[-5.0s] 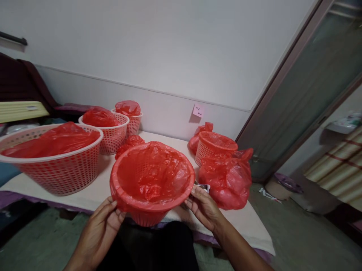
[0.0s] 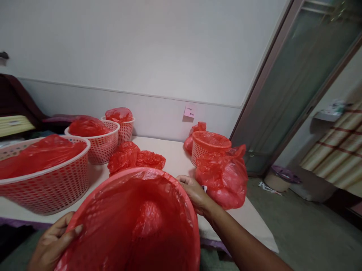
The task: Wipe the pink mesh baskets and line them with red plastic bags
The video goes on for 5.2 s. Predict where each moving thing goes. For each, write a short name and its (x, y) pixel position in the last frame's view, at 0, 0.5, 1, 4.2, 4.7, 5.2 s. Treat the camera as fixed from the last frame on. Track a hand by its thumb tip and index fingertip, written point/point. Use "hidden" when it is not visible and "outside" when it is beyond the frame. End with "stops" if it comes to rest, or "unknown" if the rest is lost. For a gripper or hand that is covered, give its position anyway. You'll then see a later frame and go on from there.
pink mesh basket lined with red bag: (133, 226) (138, 216) (150, 217) hidden (159, 182) (166, 160)
left hand: (89, 219)/(78, 228) (101, 218)/(88, 224) (114, 207)/(106, 215) unknown
right hand: (172, 182)/(176, 187) (167, 192)/(158, 183) (169, 188)/(164, 184) unknown

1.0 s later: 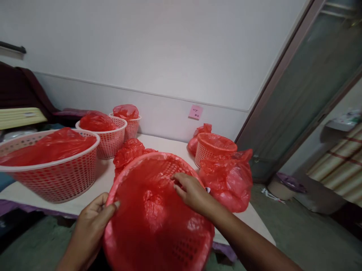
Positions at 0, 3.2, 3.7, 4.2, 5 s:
pink mesh basket lined with red bag: (157, 212) hidden (165, 180) (172, 158) (177, 140)

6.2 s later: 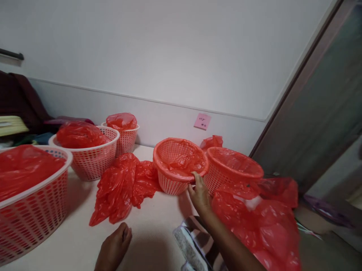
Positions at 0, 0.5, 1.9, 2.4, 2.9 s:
pink mesh basket lined with red bag: (179, 165) (148, 172) (181, 150) stops
right hand: (192, 184)/(191, 172) (168, 203)/(162, 195) (187, 154)/(188, 151) (184, 152)/(187, 147) (185, 154)/(189, 146)

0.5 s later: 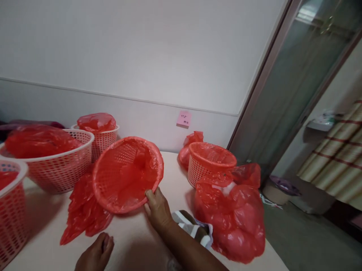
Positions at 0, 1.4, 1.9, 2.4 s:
pink mesh basket lined with red bag: (128, 175) (163, 149) stops
right hand: (150, 203)/(144, 197) (169, 152)/(171, 149) (167, 150)/(170, 145) (167, 152)/(172, 144)

